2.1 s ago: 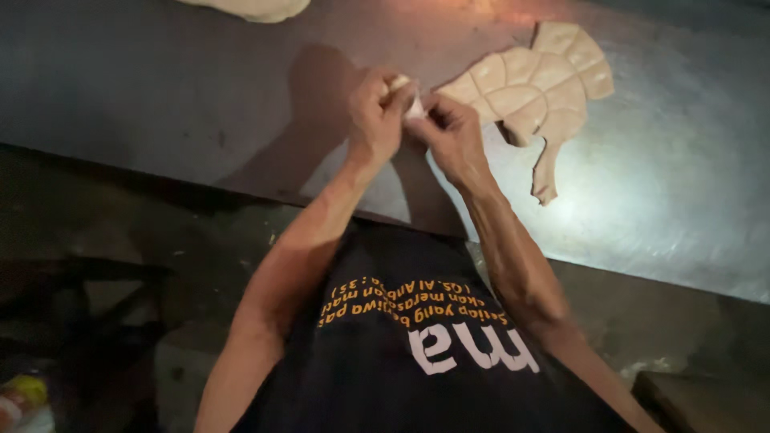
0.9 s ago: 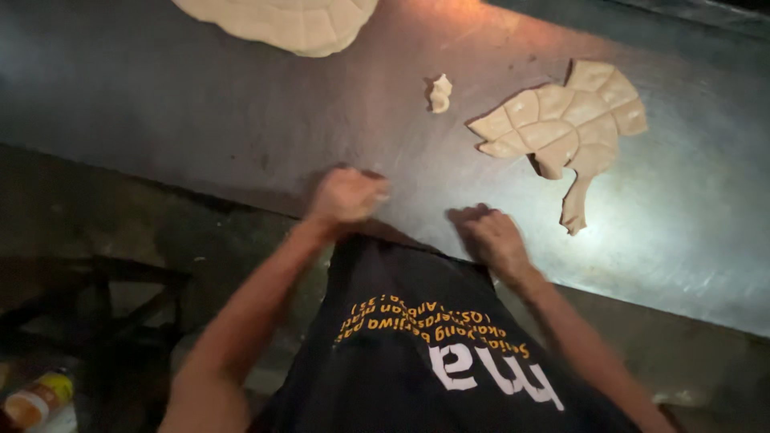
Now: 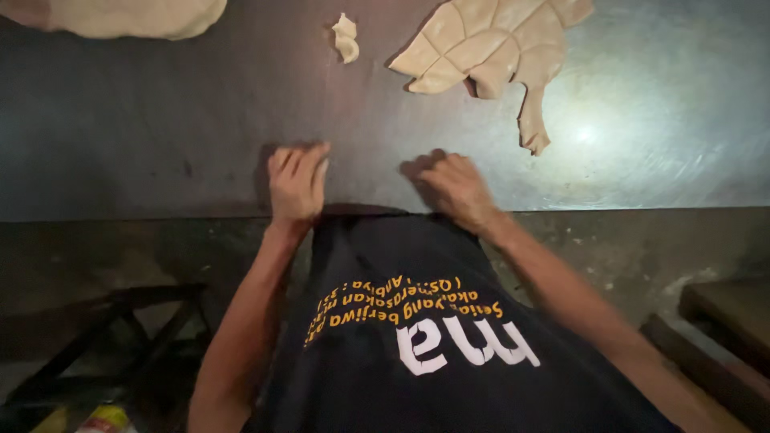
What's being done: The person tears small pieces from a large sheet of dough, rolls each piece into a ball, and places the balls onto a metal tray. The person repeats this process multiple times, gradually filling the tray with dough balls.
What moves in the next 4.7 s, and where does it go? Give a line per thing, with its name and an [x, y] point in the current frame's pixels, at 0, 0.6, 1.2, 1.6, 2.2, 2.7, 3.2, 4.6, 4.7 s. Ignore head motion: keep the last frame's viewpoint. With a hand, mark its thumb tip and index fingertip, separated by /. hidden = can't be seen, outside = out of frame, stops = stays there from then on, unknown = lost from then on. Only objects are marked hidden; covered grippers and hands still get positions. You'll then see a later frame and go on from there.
small dough ball: hidden hidden hidden hidden [328, 74] [291, 86] [261, 96] hidden hidden
left hand: [321, 162]/[321, 150] outside outside [416, 74]/[401, 55] [334, 82]/[299, 41] [297, 60]/[313, 67] [261, 85]/[247, 74] [282, 124]/[285, 104] [265, 132]/[268, 116]
right hand: [420, 173]/[421, 169] [463, 207]/[456, 191] unknown

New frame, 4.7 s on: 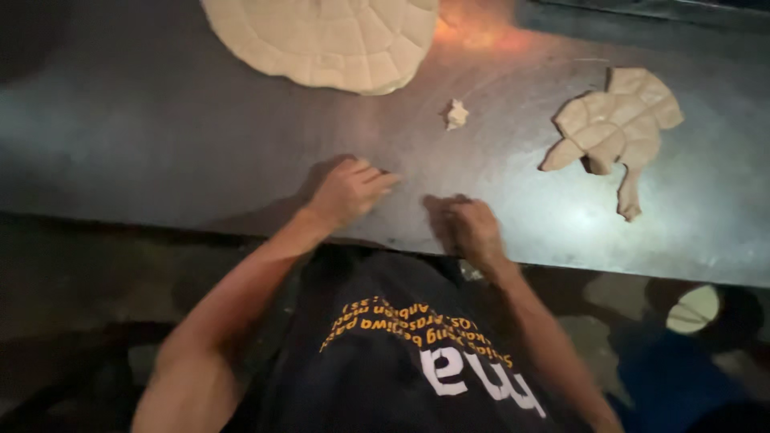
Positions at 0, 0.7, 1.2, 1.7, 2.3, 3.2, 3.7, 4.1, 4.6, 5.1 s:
small scored dough sheet: [616, 123] [616, 123] [616, 123] [616, 123] [616, 123] [616, 123] [616, 123] [586, 125] [662, 144] [662, 144]
small dough ball: hidden hidden hidden hidden [348, 188] [561, 69] outside stops
small dough ball: hidden hidden hidden hidden hidden hidden hidden [598, 66] [521, 98] [494, 137]
left hand: [393, 178]/[400, 166] [395, 150]/[395, 135] [388, 143]/[382, 135] [364, 139]/[358, 130] [346, 186]/[340, 179] [649, 39]/[651, 25] [569, 105]/[581, 85] [603, 58]/[602, 39] [510, 97]/[512, 92] [467, 94]/[474, 105]
right hand: [450, 206]/[448, 204] [457, 173]/[457, 173] [438, 179]/[442, 179] [432, 181]/[433, 177] [499, 238]/[491, 228] unknown

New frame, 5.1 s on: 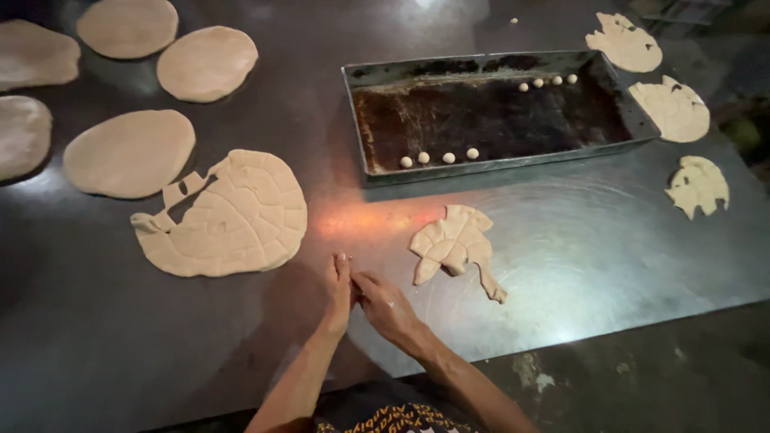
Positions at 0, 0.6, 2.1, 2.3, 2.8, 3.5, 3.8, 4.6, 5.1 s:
small scored dough sheet: [455, 243] [455, 243] [455, 243] [455, 243] [455, 243] [455, 243] [455, 243] [455, 243] [475, 243]
small dough ball: [367, 274] [370, 307] hidden hidden hidden hidden hidden hidden [522, 142]
left hand: [341, 252]/[351, 258] [361, 275]/[351, 268] [348, 293]/[345, 263] [323, 308]/[323, 292] [299, 309]/[300, 296] [308, 342]/[307, 329] [322, 308]/[320, 299] [435, 258]/[420, 229] [442, 266]/[431, 261]
right hand: [362, 294]/[352, 272] [363, 311]/[355, 306] [381, 354]/[393, 345] [386, 321]/[384, 303] [365, 299]/[362, 292] [387, 328]/[383, 325] [349, 321]/[354, 319] [453, 238]/[450, 220] unknown

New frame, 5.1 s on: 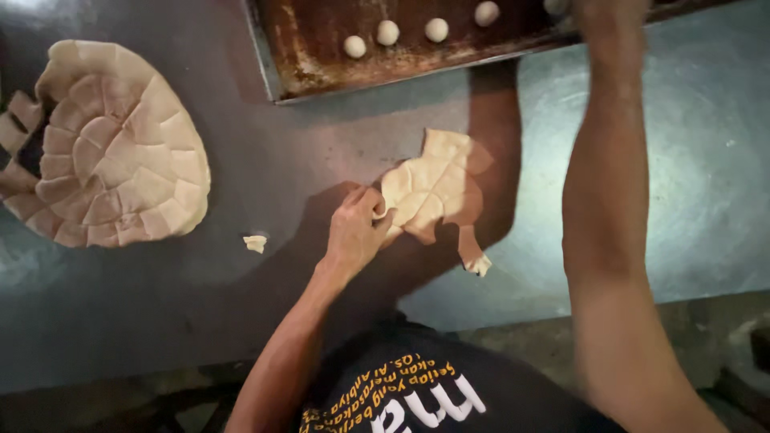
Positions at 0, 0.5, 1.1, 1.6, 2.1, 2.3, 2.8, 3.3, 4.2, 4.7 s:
small scored dough sheet: [436, 186] [412, 200] stops
ragged dough scrap: [254, 243] [254, 243] [254, 243] [254, 243] [252, 240] [244, 253] [252, 247] [232, 268] stops
small dough piece: hidden [298, 258] [262, 281] [285, 291] [273, 232] [278, 261] [288, 327] hidden hidden hidden
left hand: [389, 214]/[373, 211] [290, 257]/[276, 263] [250, 263]/[267, 261] [250, 267]/[251, 262] [240, 259]/[227, 258] [241, 260]/[222, 246] [275, 250]/[262, 233] [247, 305]/[245, 295] [247, 311]/[243, 304] [232, 320]/[228, 309]

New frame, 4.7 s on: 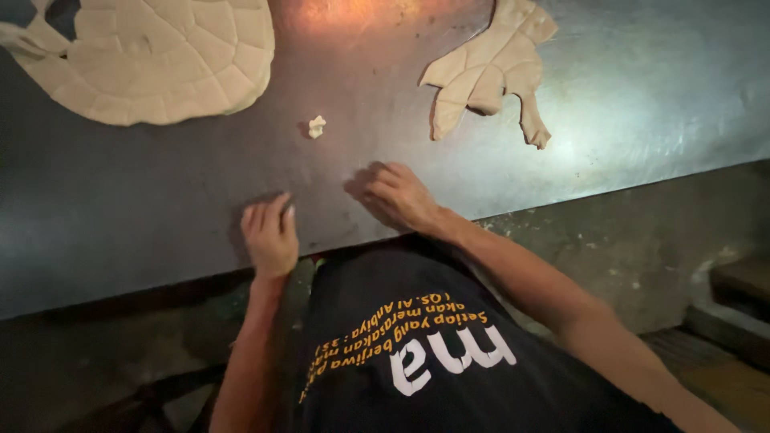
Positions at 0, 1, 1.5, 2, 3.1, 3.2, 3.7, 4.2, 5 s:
small dough ball: hidden hidden hidden hidden [350, 131] [349, 147] [358, 190] hidden hidden
left hand: [290, 210]/[287, 198] [398, 118]/[384, 89] [385, 143]/[379, 119] [403, 119]/[398, 106] [349, 131]/[348, 127] [334, 127]/[337, 123] [332, 141]/[329, 134] [320, 174]/[319, 151] [297, 168]/[292, 149]

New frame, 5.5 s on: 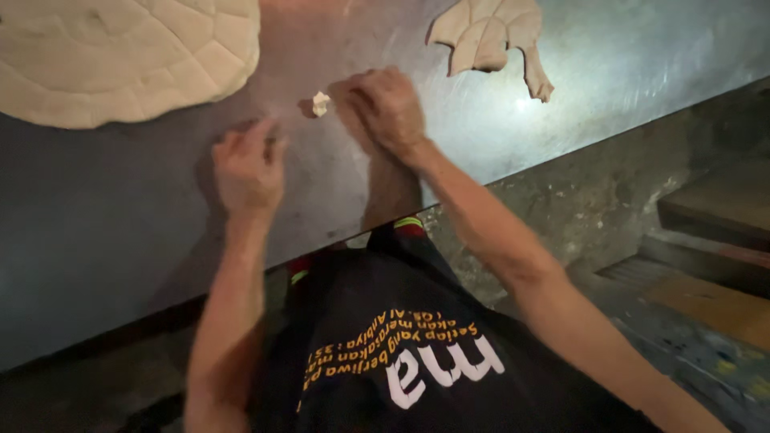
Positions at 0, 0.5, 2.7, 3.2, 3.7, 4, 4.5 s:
small scored dough sheet: [491, 26] [491, 26] [491, 26] outside [511, 16] stops
small dough piece: hidden hidden hidden hidden [352, 108] [311, 135] [350, 243]
left hand: [283, 153]/[274, 134] [262, 222]/[251, 207] [397, 128]/[380, 99] [423, 51]/[426, 23] [349, 106]/[335, 85] [288, 107]/[304, 109] [294, 130]/[281, 122]
right hand: [356, 104]/[359, 96] [403, 166]/[396, 145] unknown

